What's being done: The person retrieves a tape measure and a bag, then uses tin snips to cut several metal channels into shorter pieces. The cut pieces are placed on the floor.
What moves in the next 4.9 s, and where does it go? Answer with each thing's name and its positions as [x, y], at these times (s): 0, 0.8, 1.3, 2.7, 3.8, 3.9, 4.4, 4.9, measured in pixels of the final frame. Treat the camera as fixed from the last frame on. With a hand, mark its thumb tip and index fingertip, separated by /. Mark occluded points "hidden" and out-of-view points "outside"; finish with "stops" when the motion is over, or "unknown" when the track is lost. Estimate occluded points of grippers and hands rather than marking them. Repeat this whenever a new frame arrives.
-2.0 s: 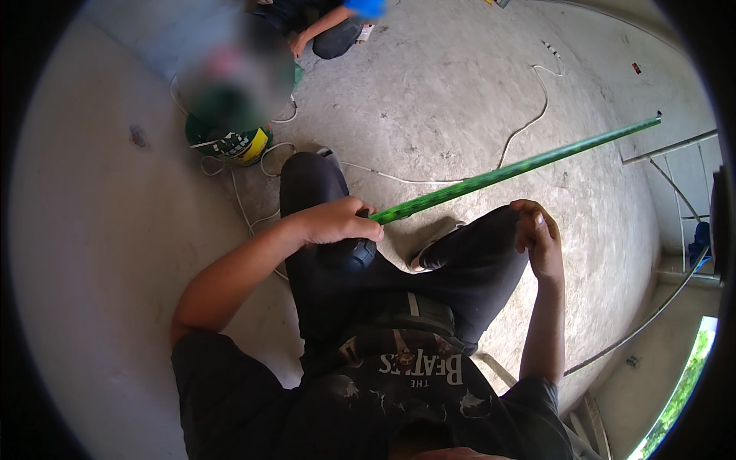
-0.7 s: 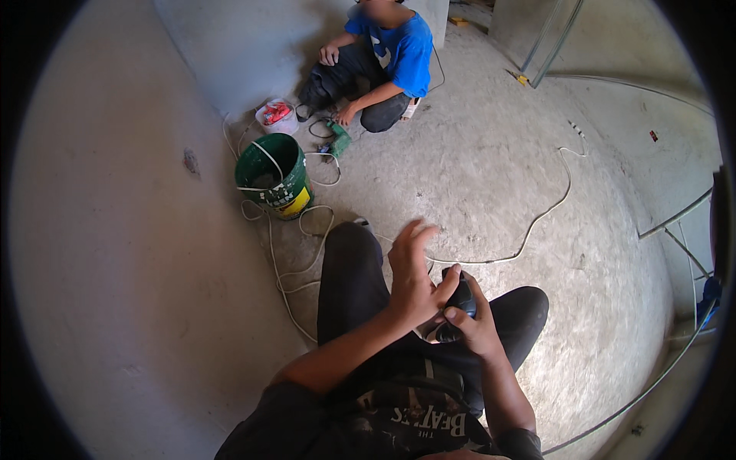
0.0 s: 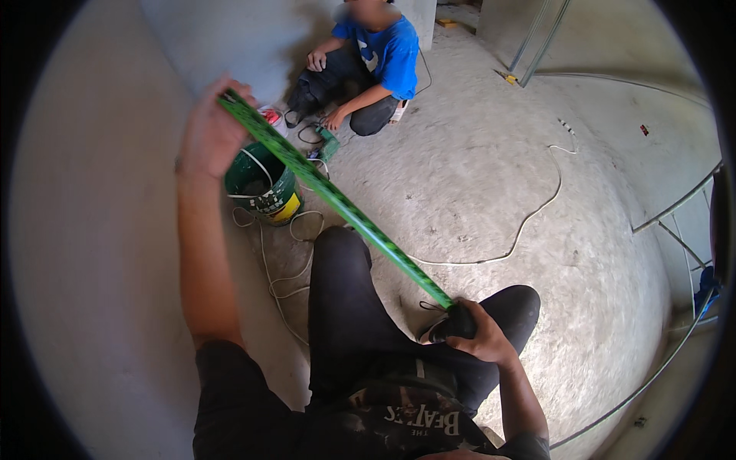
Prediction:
black tape measure with green blade: [458, 322] [464, 300] [475, 295] [474, 287] [454, 296] [455, 296] [452, 297] [445, 309]
left hand: [220, 84]/[233, 88] [361, 236]/[350, 219] [366, 233]/[356, 223] [459, 317]/[468, 286] [449, 302]/[459, 280] [448, 301]/[459, 281] [451, 301]/[459, 281] [440, 303]/[436, 285]
right hand: [451, 340]/[460, 303] [479, 281]/[458, 282] [496, 269]/[467, 274] [443, 314]/[483, 257] [433, 320]/[461, 265] [433, 321]/[461, 264] [430, 323]/[457, 265] [438, 319]/[445, 284]

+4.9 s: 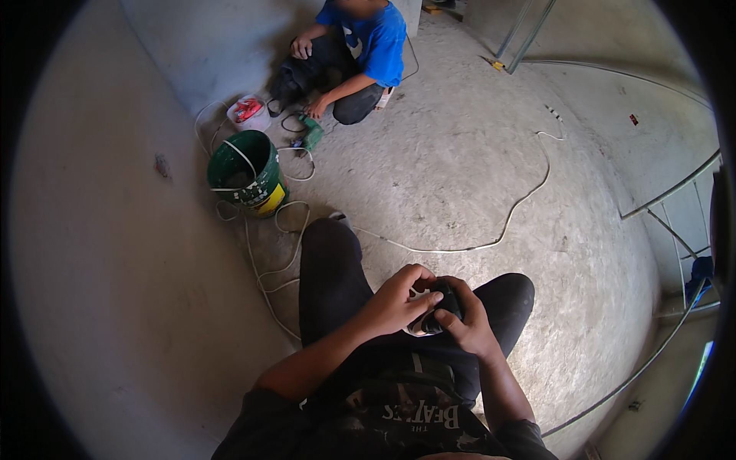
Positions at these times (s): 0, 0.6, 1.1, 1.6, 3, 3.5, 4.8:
left hand: [438, 298]/[433, 279] [277, 162]/[307, 171] [323, 202]/[340, 195] [388, 240]/[398, 237] [292, 177]/[314, 191] [354, 234]/[362, 243] [429, 307]/[422, 300]
right hand: [437, 315]/[442, 279] [442, 321]/[443, 295] [460, 305]/[453, 289] [457, 303]/[452, 285] [435, 323]/[436, 299] [445, 314]/[439, 292] [428, 328]/[431, 292]

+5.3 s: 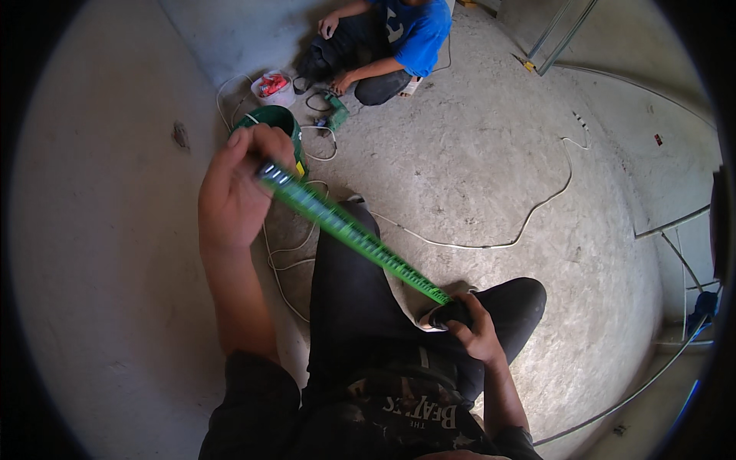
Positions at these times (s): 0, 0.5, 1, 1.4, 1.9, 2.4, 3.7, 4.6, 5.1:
black tape measure with green blade: [455, 313] [466, 310] [467, 302] [468, 272] [477, 233] [493, 217] [398, 51] [363, 110] hidden
left hand: [237, 136]/[269, 151] [364, 216]/[351, 202] [362, 223]/[349, 201] [360, 224]/[344, 200] [398, 231]/[403, 229] [400, 288]/[397, 288] [304, 82]/[303, 90] [329, 34]/[326, 35] [314, 60]/[311, 66]
right hand: [453, 323]/[455, 295] [465, 315]/[461, 290] [469, 297]/[466, 283] [471, 266]/[463, 257] [480, 228]/[476, 222] [502, 219]/[491, 223] [398, 55]/[400, 65] [361, 118]/[366, 114] [364, 131]/[366, 125]

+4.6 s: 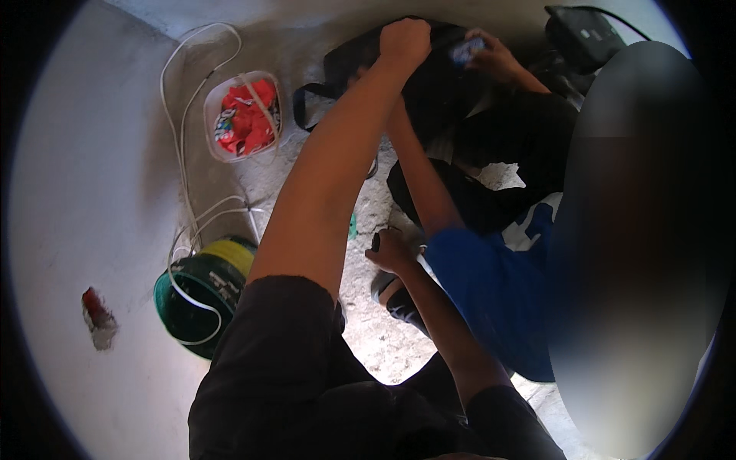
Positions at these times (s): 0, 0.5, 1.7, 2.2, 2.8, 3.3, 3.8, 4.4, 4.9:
dark gray backpack with yellow level: [408, 75] [401, 70] [395, 72] [403, 68] [380, 73] [381, 73] [376, 51] [360, 96] [356, 94]
left hand: [428, 41]/[421, 36] [363, 70]/[353, 72] [368, 79]/[358, 61] [364, 91]/[354, 87] [399, 107]/[389, 97] [390, 142]/[384, 138] [345, 73]/[338, 69] [349, 95]/[337, 79] [349, 86]/[346, 75]
right hand: [367, 253]/[381, 238] [367, 244]/[377, 230] [376, 66]/[377, 62] [388, 37]/[394, 32] [394, 25]/[398, 26] [417, 15]/[419, 15] [319, 98]/[328, 90] [363, 158]/[368, 134] [355, 176]/[359, 150]

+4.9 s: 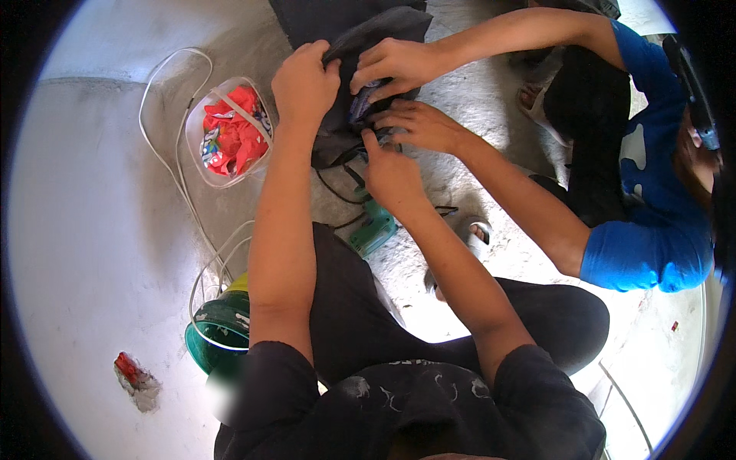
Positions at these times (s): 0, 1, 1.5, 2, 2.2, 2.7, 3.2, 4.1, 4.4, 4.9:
dark gray backpack with yellow level: [347, 71] [352, 75] [353, 75] [353, 73] [354, 70] [355, 71] [351, 69] [373, 59] [377, 52] [372, 63]
left hand: [334, 61]/[326, 51] [342, 58]/[336, 47] [339, 59]/[333, 47] [339, 60]/[332, 50] [345, 60]/[337, 50] [347, 56]/[337, 49] [343, 58]/[333, 51] [360, 69]/[345, 47] [395, 64]/[371, 38] [369, 83]/[351, 70]
right hand: [374, 165]/[371, 134] [368, 143]/[363, 114] [358, 151]/[360, 124] [365, 155]/[370, 128] [365, 155]/[372, 128] [365, 153]/[369, 125] [380, 139]/[398, 105] [439, 124]/[429, 101] [435, 125]/[424, 102] [438, 141]/[424, 123]

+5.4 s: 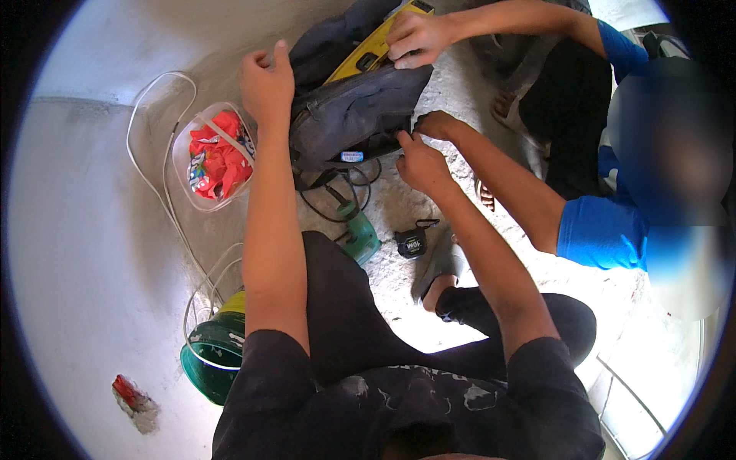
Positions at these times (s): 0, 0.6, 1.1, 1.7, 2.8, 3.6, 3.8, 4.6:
black tape measure with green blade: [411, 243] [411, 243] [411, 243] [411, 243] [412, 240] [443, 130] [401, 139] [170, 140]
dark gray backpack with yellow level: [351, 92] [353, 80] [331, 83] [185, 140] [192, 150] [224, 131] [230, 130] [230, 130]
left hand: [294, 45]/[269, 56] [302, 63]/[284, 64] [240, 74]/[241, 75] unknown
right hand: [405, 160]/[401, 138] [383, 88]/[397, 106] [390, 90]/[390, 87] [191, 19]/[194, 15] [411, 259]/[407, 228] [432, 149]/[446, 118] [403, 162]/[412, 126] [172, 160]/[166, 107]

